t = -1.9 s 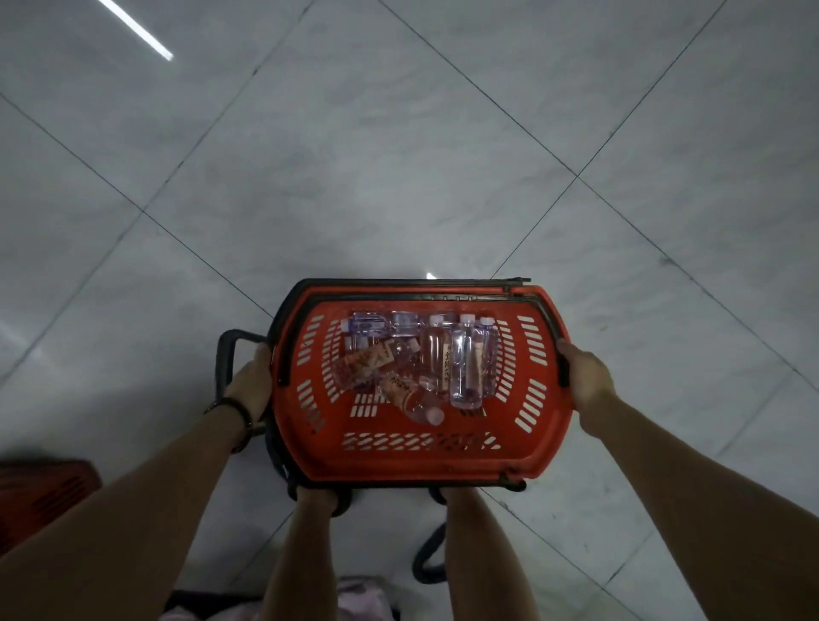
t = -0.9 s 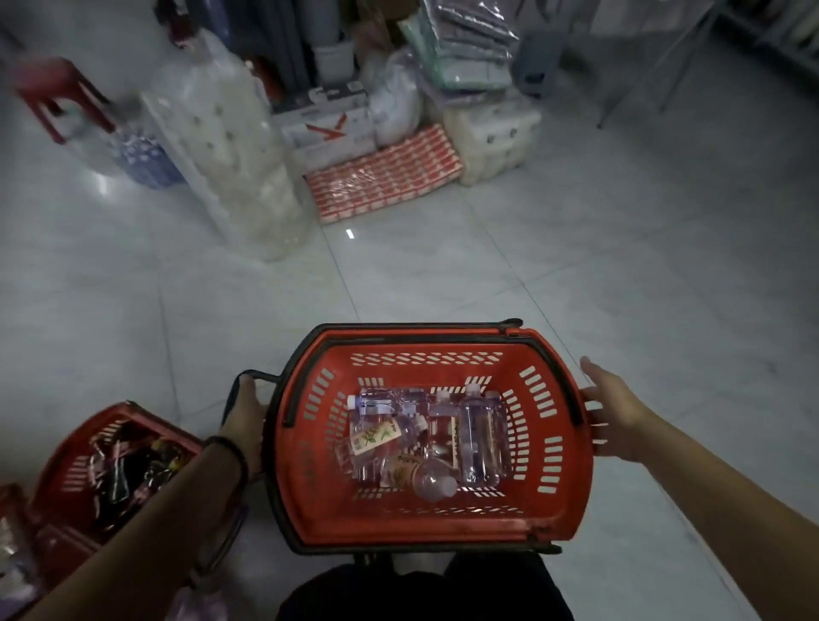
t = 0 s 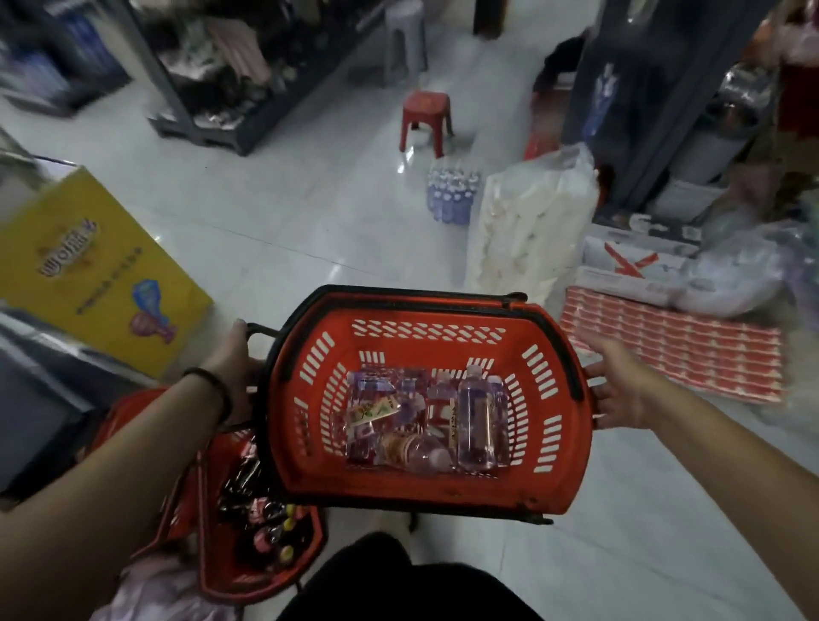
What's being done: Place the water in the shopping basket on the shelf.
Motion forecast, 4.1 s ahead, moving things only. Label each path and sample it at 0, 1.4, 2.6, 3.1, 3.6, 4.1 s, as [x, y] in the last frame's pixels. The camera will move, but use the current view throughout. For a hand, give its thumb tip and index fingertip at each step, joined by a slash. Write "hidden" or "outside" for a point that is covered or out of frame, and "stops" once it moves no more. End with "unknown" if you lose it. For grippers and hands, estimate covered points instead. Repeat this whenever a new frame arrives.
red shopping basket: [425, 405] [326, 86] outside outside outside [518, 49]
left hand: [251, 318]/[286, 371] [247, 61]/[267, 85] outside outside outside [546, 19]/[529, 32]
right hand: [571, 327]/[568, 378] [392, 35]/[382, 64] outside outside/[511, 5] [548, 10]/[535, 24] [527, 69]/[517, 69]

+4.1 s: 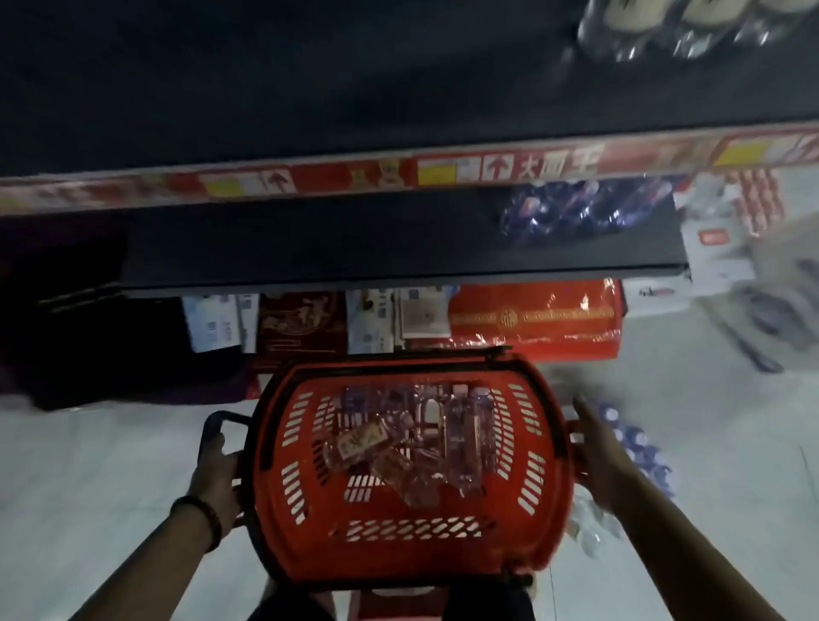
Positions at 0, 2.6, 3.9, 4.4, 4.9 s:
red shopping basket: [407, 467] [417, 442] stops
clear bottle with cream label: [404, 476] hidden [344, 366] [350, 366] [355, 375]
clear bottle with cream label: [363, 440] hidden [381, 423] [383, 420] [385, 416]
left hand: [226, 415]/[275, 460] [387, 455]/[371, 445] [359, 415]/[345, 404] [357, 402]/[334, 387] [363, 409]/[344, 393]
right hand: [574, 399]/[549, 434] [405, 457]/[410, 444] [387, 427]/[382, 428] unknown

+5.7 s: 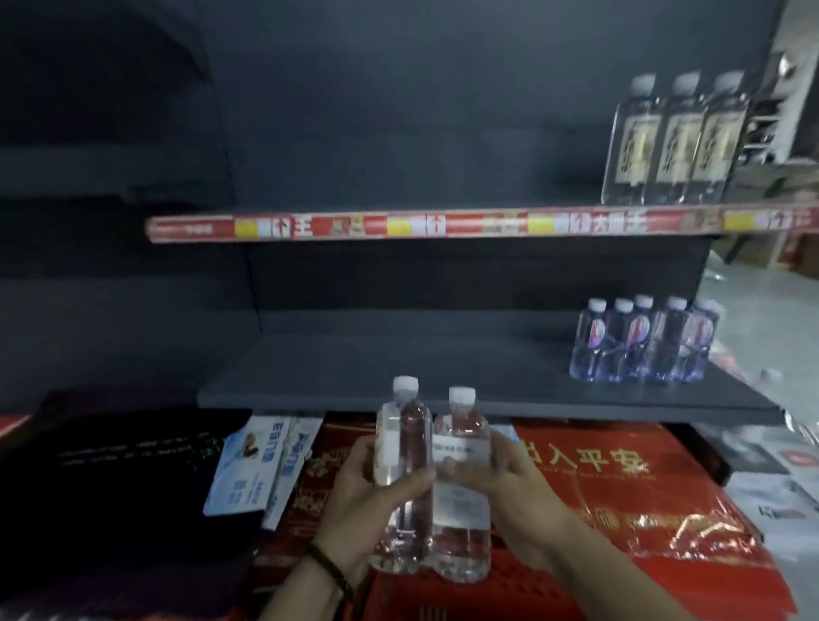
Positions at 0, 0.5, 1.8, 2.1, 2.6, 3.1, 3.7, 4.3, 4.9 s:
clear bottle with cream label: [402, 476] [348, 175] [341, 138] stops
clear bottle with cream label: [461, 487] [407, 171] [374, 152] stops
clear bottle with white label: hidden hidden hidden hidden hidden outside outside outside [428, 361]
clear bottle with white label: hidden hidden hidden hidden outside outside outside outside [490, 352]
left hand: [444, 485]/[412, 446] [372, 176]/[342, 146] [367, 184]/[368, 167] [459, 424]/[459, 414] outside outside outside outside [455, 375]/[431, 345]
right hand: [443, 475]/[448, 440] [390, 162]/[396, 137] [416, 195]/[412, 182] [499, 386]/[488, 385] outside outside outside outside/[546, 619] [484, 369]/[485, 334]

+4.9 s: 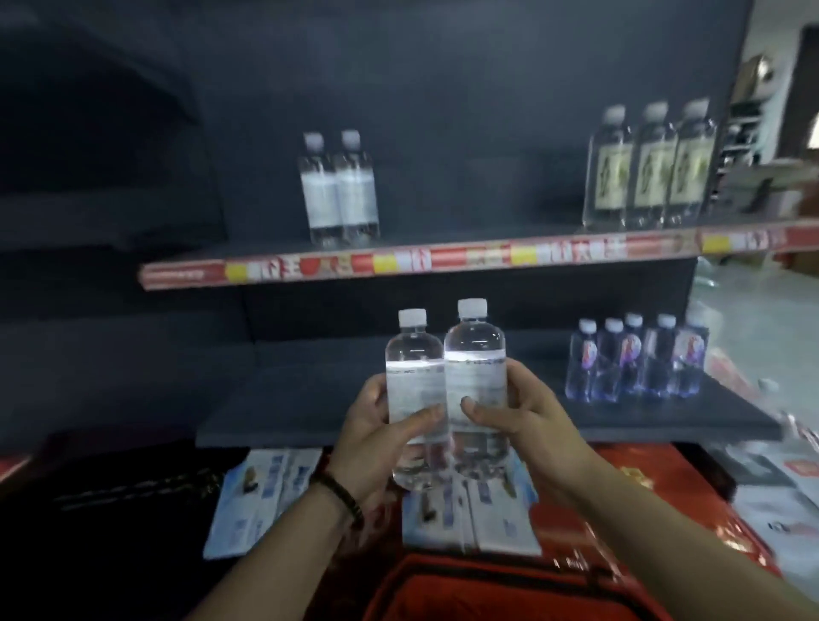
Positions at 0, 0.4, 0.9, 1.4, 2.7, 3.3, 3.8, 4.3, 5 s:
clear bottle with white label: [417, 399] [324, 211] [294, 211] [281, 210] hidden hidden hidden [256, 190] [256, 190]
clear bottle with white label: [476, 391] [379, 199] [338, 209] [318, 208] hidden hidden hidden [297, 190] [297, 190]
small purple water bottle: hidden hidden hidden hidden hidden hidden outside [460, 540] [359, 380]
small purple water bottle: hidden hidden hidden hidden hidden hidden outside [504, 542] [403, 377]
left hand: [441, 417]/[418, 385] [327, 201]/[303, 175] [297, 204]/[279, 191] [286, 216]/[266, 205] outside outside outside [477, 537]/[475, 518] [371, 384]/[361, 367]
right hand: [469, 412]/[470, 374] [344, 203]/[361, 165] [305, 200]/[333, 185] [302, 225]/[326, 203] unknown

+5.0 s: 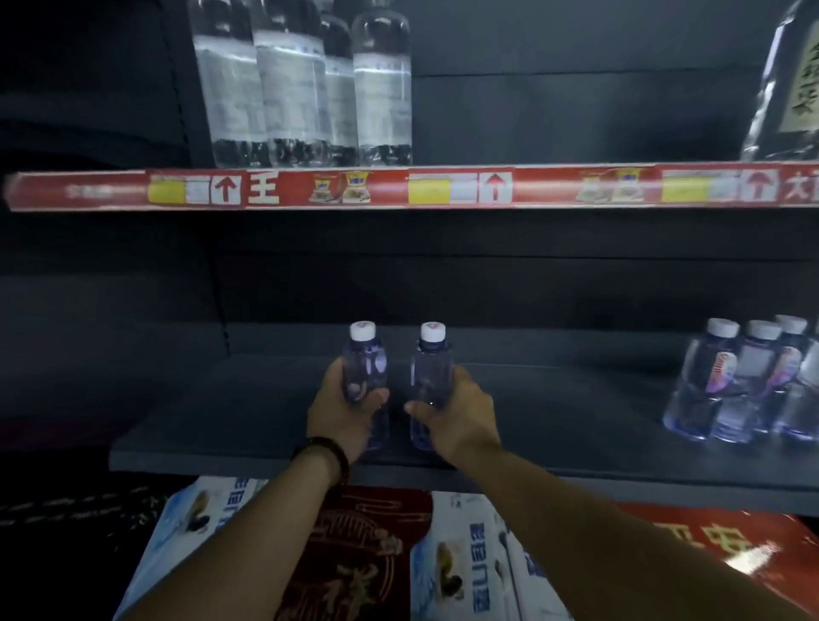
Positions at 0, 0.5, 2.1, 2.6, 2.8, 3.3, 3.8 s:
small purple water bottle: [365, 384] [343, 353] hidden hidden hidden [355, 362] [355, 362]
small purple water bottle: [431, 384] [379, 351] hidden hidden hidden [380, 359] [380, 359]
left hand: [383, 392]/[368, 364] [355, 381]/[338, 346] unknown
right hand: [408, 406]/[432, 376] [378, 385]/[395, 355] unknown

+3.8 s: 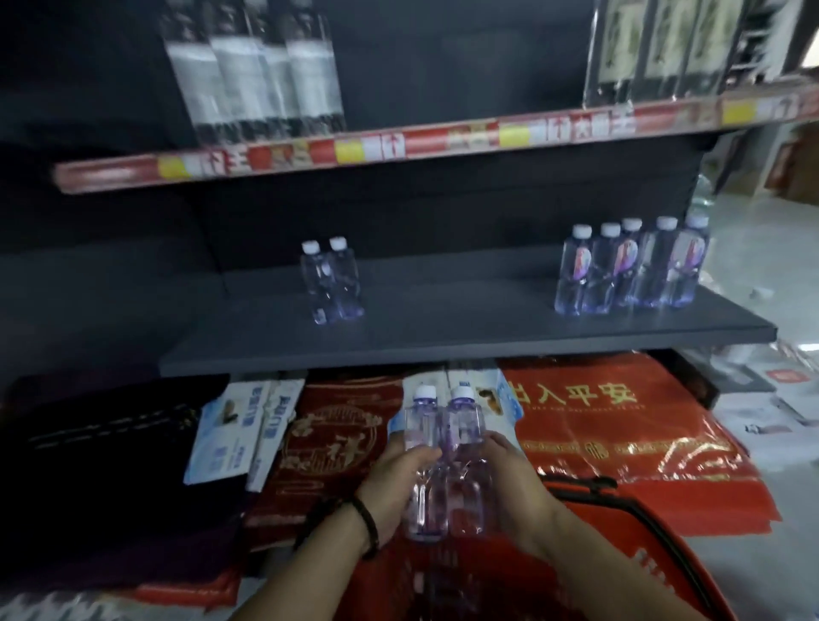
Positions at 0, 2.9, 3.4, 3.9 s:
small purple water bottle: [426, 464] hidden hidden [286, 287]
small purple water bottle: [467, 461] hidden hidden [319, 289]
small purple water bottle: hidden hidden [452, 591] [450, 542]
small purple water bottle: hidden hidden [520, 602] [508, 562]

